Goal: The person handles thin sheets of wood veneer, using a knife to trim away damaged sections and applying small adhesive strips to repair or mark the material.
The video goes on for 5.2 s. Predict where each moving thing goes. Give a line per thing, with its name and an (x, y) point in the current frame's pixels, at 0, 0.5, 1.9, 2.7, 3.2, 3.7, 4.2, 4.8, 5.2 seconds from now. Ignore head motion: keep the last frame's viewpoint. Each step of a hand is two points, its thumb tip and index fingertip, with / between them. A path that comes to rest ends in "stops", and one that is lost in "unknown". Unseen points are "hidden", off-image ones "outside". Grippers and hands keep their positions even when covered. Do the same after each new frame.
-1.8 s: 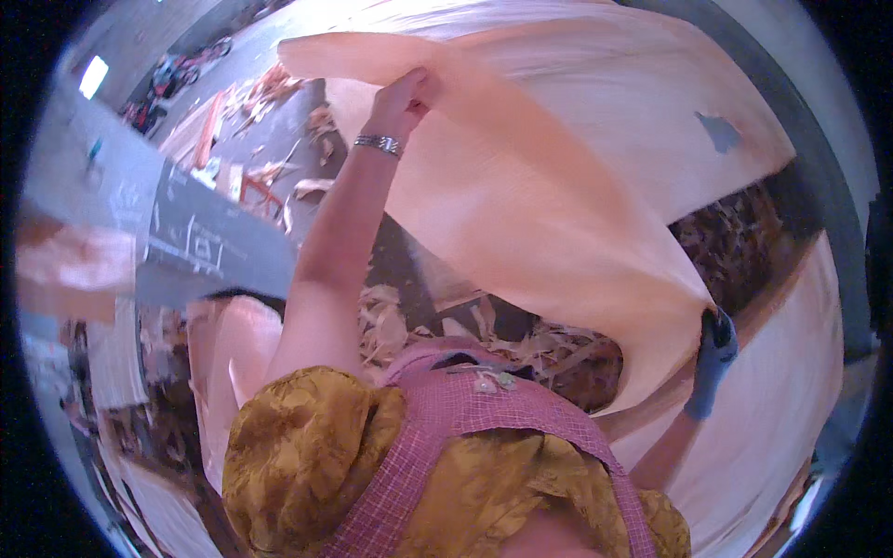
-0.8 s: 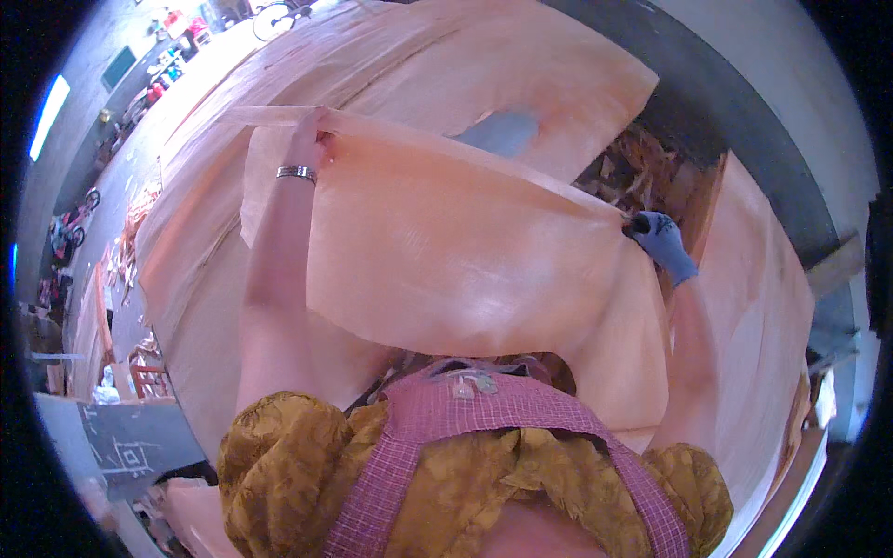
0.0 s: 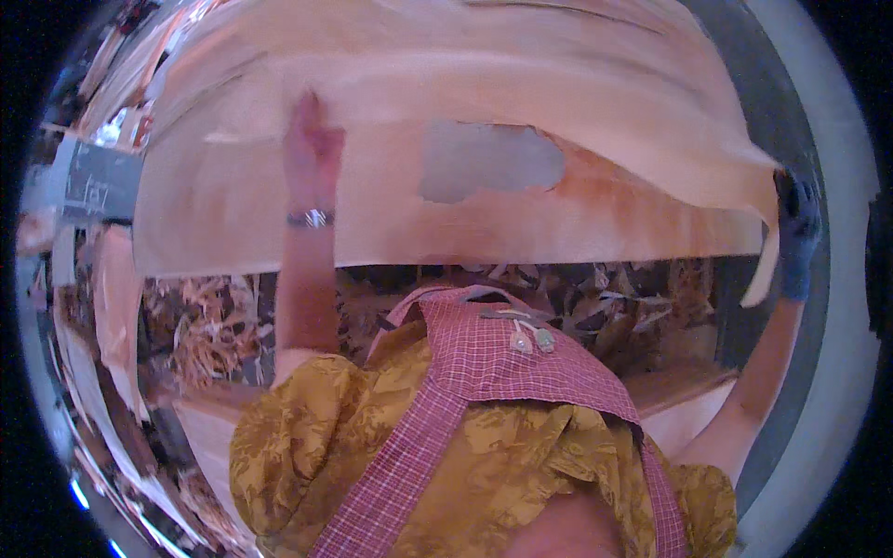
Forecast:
veneer sheet with a knot: (516, 91) (508, 136) (448, 198) (446, 191) (422, 186) (431, 180) stops
small knife: (784, 188) (701, 172) (529, 181) (437, 136) (414, 127) (310, 189) (326, 207) (383, 199) (398, 205)
left hand: (302, 100)/(308, 94) (375, 208)/(367, 206) (411, 238)/(395, 233) (357, 192)/(326, 172) (320, 195)/(291, 184) (301, 205)/(289, 194) (303, 207)/(288, 191) (308, 199)/(281, 196) (341, 182)/(317, 176)
right hand: (790, 193)/(793, 172) (705, 178)/(701, 160) (528, 193)/(533, 161) (438, 139)/(433, 119) (414, 132)/(413, 119) (323, 197)/(324, 189) (339, 215)/(336, 204) (396, 196)/(392, 187) (413, 209)/(410, 204)

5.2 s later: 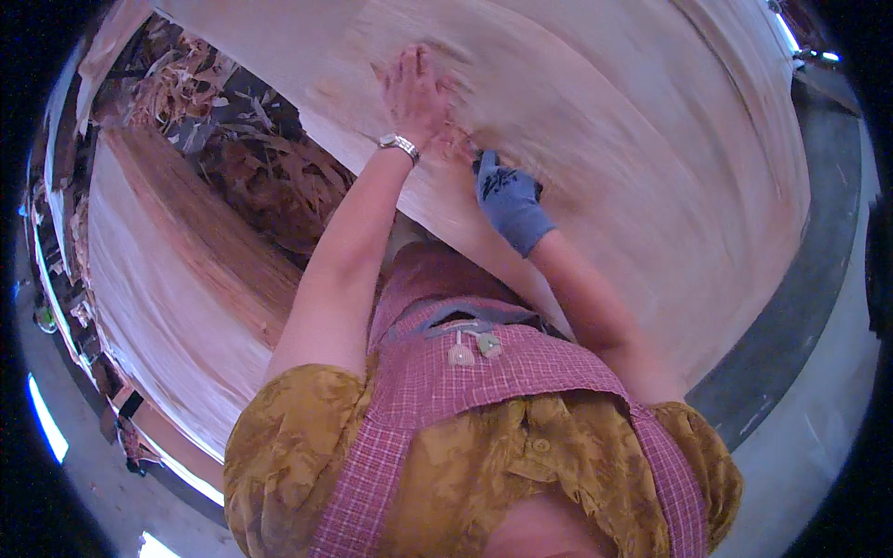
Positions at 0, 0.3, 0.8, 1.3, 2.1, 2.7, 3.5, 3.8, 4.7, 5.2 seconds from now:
veneer sheet with a knot: (537, 160) (537, 160) (537, 160) (537, 160) (537, 160) (537, 160) (537, 160) (548, 154) (514, 118) (532, 114)
small knife: (477, 158) (561, 215) (546, 100) (430, 38) (540, 46) (616, 143) (654, 268) (593, 359) (593, 157) (610, 160)
left hand: (441, 77)/(420, 46) (436, 80)/(417, 50) (453, 96)/(434, 58) (420, 44)/outside (413, 48)/outside (530, 112)/(557, 66) (526, 109)/(561, 55) (527, 114)/(559, 51) (356, 206)/(373, 168) (290, 204)/(291, 186)
right hand: (487, 179)/(490, 169) (570, 223)/(570, 216) (557, 107)/(553, 97) (428, 52)/(425, 47) (558, 59)/(561, 50) (626, 164)/(631, 151) (652, 270)/(664, 264) (591, 364)/(599, 355) (591, 165)/(598, 162) (610, 162)/(609, 161)

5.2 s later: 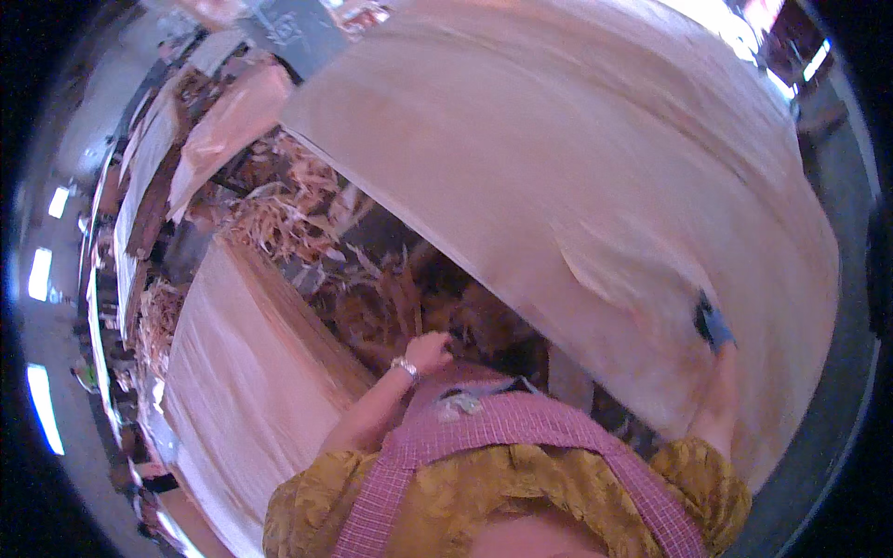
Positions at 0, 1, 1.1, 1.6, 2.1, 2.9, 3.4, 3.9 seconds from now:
small knife: (702, 303) (375, 43) (351, 21) outside (281, 45) (389, 198) (544, 304) (601, 334)
white adhesive tape strip: hidden outside outside (295, 24) (285, 3) (351, 216) (547, 264) (601, 320)
left hand: (449, 357)/(448, 341) outside outside (317, 67)/(320, 70) (319, 38)/(338, 40) (417, 175)/(416, 180) (564, 232)/(567, 220) (530, 253)/(554, 242)
right hand: (702, 305)/(701, 304) (374, 40)/(381, 46) (348, 18)/(356, 23) outside (275, 45)/(280, 44) (383, 184)/(419, 185) (530, 300)/(531, 299) (597, 334)/(600, 327)

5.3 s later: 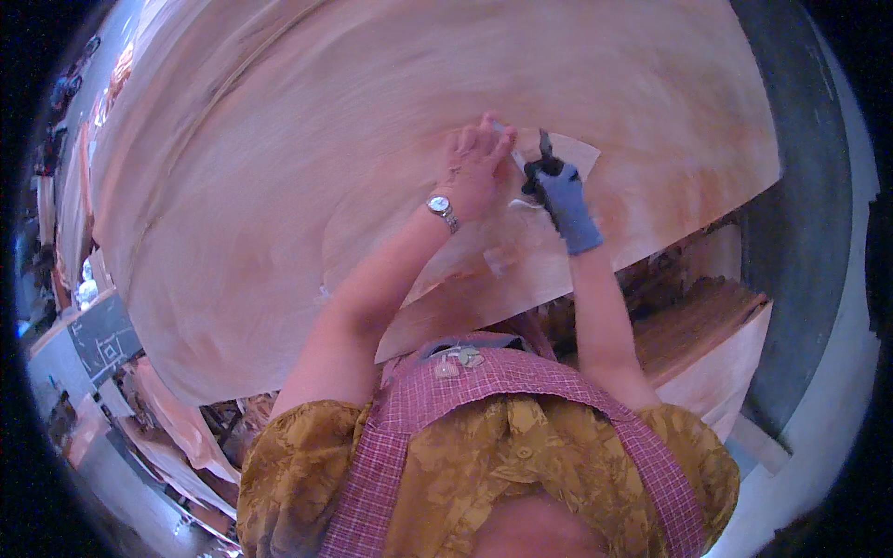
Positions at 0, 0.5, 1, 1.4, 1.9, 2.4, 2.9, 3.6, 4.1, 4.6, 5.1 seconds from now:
large veneer sheet with a hole: (377, 153) (377, 153) (377, 153) (377, 153) (377, 153) (320, 198) (334, 219) (385, 248) (422, 262) (587, 129) (587, 129)
small knife: (546, 149) (615, 165) (562, 165) (378, 135) (382, 208) (591, 183) (637, 223) (569, 170) (605, 199) (626, 312) hidden
white adhesive tape strip: (519, 167) (585, 191) (534, 184) (391, 163) (362, 238) hidden hidden hidden hidden hidden hidden
thin bamboo stick: (223, 91) (223, 91) (223, 91) (223, 91) (223, 91) (223, 91) (223, 91) (223, 91) (259, 247) (384, 233) (384, 233)
left hand: (502, 169)/(512, 130) (569, 189)/(594, 165) (471, 212)/(466, 174) (402, 213)/(374, 177) (387, 204)/(376, 170) (283, 229)/(266, 207) (286, 284)/(259, 274) (307, 291)/(272, 279) (288, 241)/(285, 232) (478, 244)/(503, 206) (624, 197)/(648, 170)
right hand: (535, 161)/(531, 166) (601, 177)/(599, 181) (542, 185)/(537, 182) (380, 157)/(401, 141) (371, 241)/(373, 239) (589, 200)/(596, 180) (637, 236)/(647, 214) (570, 179)/(577, 151) (606, 209)/(612, 182) (616, 309)/(629, 306) (519, 314)/(520, 313)

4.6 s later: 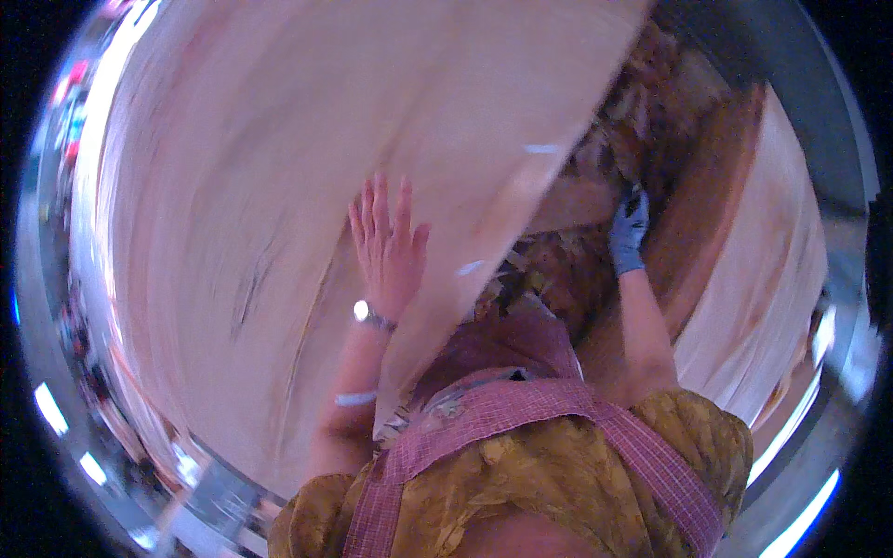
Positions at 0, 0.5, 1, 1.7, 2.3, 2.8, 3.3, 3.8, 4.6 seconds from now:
small knife: (633, 198) hidden hidden (717, 108) (652, 69) (479, 55) (309, 139) (330, 147) (292, 140)
long narrow veneer piece: (572, 205) (572, 205) (572, 205) (650, 108) outside (300, 239) (332, 257) (342, 251) (343, 226)
left hand: (420, 229)/(407, 182) (531, 94)/(531, 54) (563, 81)/(519, 43) (669, 119)/(652, 81) unknown
right hand: (621, 202)/(632, 190) (554, 268)/(556, 266) (568, 218)/(566, 217) (709, 117)/(708, 102) (646, 88)/(651, 58) (490, 79)/(479, 63) (318, 141)/(319, 129) (340, 157)/(342, 147) (310, 142)/(298, 132)

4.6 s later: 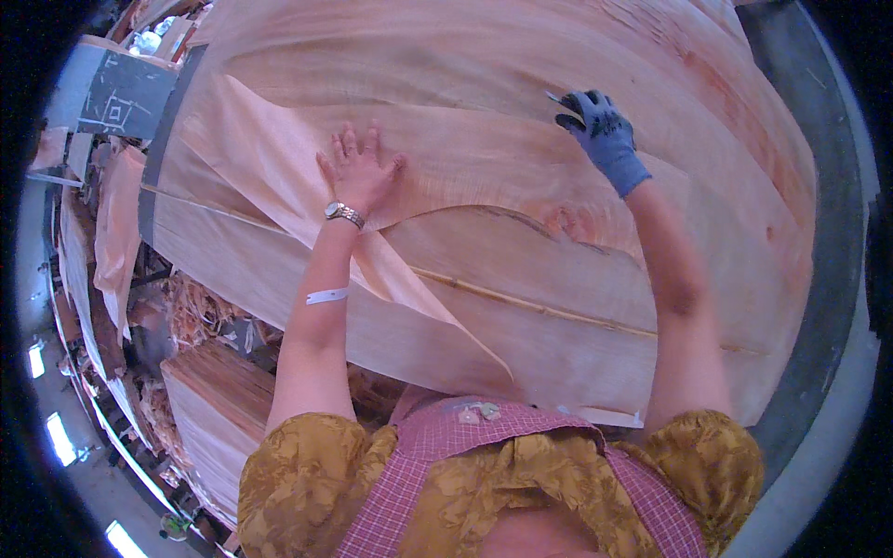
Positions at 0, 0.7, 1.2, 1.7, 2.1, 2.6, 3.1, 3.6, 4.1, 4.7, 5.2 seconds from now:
small knife: (561, 102) (411, 134) (444, 176) (527, 215) (692, 215) (397, 110) (608, 161) (674, 178) (627, 196) (581, 159) (575, 156)
long narrow veneer piece: (440, 167) (486, 173) (486, 173) (486, 173) (486, 173) (486, 173) (486, 173) (486, 173) (490, 170) (469, 168) (464, 171)
left hand: (403, 160)/(374, 127) (383, 155)/(354, 117) (376, 145)/(374, 116) (441, 164)/(408, 123) (439, 168)/(406, 126) (456, 162)/(413, 125) (447, 168)/(421, 122) (434, 162)/(413, 111) (442, 162)/(406, 94) (336, 252)/(353, 229) (410, 132)/(430, 116)
right hand: (562, 126)/(571, 108) (434, 150)/(436, 139) (457, 191)/(464, 178) (549, 223)/(546, 212) (693, 219)/(688, 213) (423, 115)/(421, 106) (624, 173)/(623, 164) (677, 198)/(681, 186) (624, 216)/(625, 204) (583, 174)/(591, 170) (580, 169)/(591, 171)

